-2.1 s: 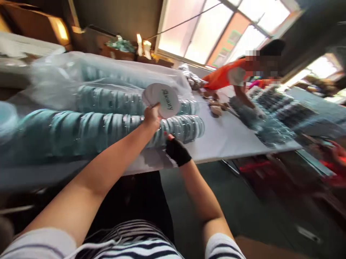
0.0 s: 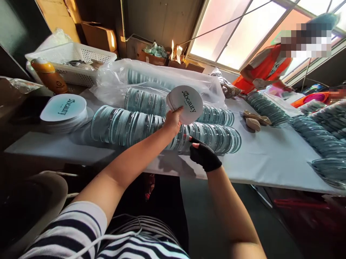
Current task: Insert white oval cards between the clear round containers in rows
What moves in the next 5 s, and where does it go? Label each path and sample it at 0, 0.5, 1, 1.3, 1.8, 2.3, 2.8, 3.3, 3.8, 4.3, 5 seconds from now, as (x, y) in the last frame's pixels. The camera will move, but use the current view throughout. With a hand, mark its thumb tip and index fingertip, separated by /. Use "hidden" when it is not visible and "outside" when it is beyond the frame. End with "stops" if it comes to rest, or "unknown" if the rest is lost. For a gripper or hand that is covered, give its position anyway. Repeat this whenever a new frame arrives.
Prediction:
stack of white oval cards: (185, 104) (189, 106) (179, 100) (177, 101) (176, 101) (188, 102) (176, 96) (169, 97) (163, 98) (174, 102) (156, 97)
white oval card: hidden (196, 107) (196, 161) (181, 143) (177, 137) hidden hidden hidden hidden hidden hidden
white oval card: hidden hidden hidden hidden hidden hidden (208, 119) (171, 135) (168, 132) hidden hidden
left hand: (185, 106)/(182, 103) (191, 113)/(190, 111) (176, 100)/(173, 96) (175, 102)/(174, 101) (174, 102)/(173, 99) (186, 105)/(184, 105) (176, 101)/(176, 100) unknown
right hand: (192, 144)/(182, 142) (200, 121)/(209, 105) (206, 164)/(206, 153) (185, 142)/(187, 138) (180, 139)/(178, 143) (201, 125)/(205, 120) (212, 131)/(216, 124) (174, 138)/(175, 133) (170, 136)/(170, 139) (192, 117)/(200, 109) (178, 157)/(181, 147)

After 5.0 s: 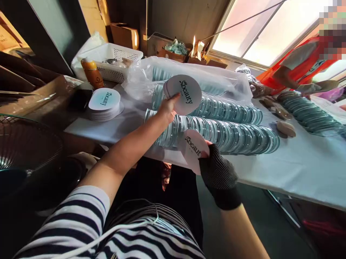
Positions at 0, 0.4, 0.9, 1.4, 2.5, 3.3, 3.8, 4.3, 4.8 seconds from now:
stack of white oval cards: (183, 94) (182, 96) (181, 95) (184, 93) (166, 90) (165, 90) (169, 87) (174, 88) (183, 94)
white oval card: (194, 150) (185, 139) (181, 135) hidden hidden hidden hidden hidden hidden
white oval card: hidden hidden hidden (190, 94) (173, 131) hidden hidden hidden hidden
white oval card: hidden hidden hidden hidden hidden hidden hidden (178, 89) (190, 93)
left hand: (178, 93)/(178, 88) (178, 94)/(178, 91) (179, 94)/(177, 90) (186, 95)/(185, 94) (164, 88)/(164, 86) (165, 89)/(164, 87) (167, 88)/(164, 85) (174, 92)/(175, 88) (176, 99)/(178, 99)
right hand: (203, 153)/(205, 143) (192, 138)/(192, 139) (182, 139)/(177, 136) (196, 110)/(206, 92) (176, 134)/(177, 134) (168, 130)/(169, 136) (173, 129)/(171, 137) (184, 109)/(197, 86) (199, 108)/(211, 98)

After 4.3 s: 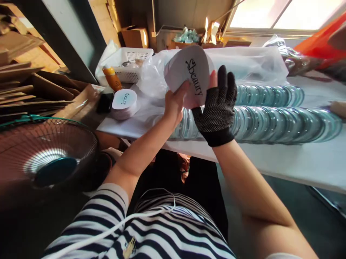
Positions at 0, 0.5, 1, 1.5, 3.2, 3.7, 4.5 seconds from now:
stack of white oval cards: (187, 76) (197, 79) (191, 80) (189, 82) (121, 97) stops
white oval card: (191, 76) (206, 79) (197, 80) (196, 83) (218, 122) (176, 122) (175, 120)
left hand: (188, 81)/(188, 76) (191, 86)/(192, 86) (189, 89)/(188, 91) (186, 90)/(186, 90) (124, 91)/(115, 88) (174, 106)/(181, 103) (172, 105)/(179, 101)
right hand: (200, 97)/(213, 69) (217, 93)/(230, 80) (204, 102)/(224, 75) (212, 102)/(222, 77) (236, 122)/(238, 104) (184, 119)/(183, 114) (176, 124)/(174, 123)

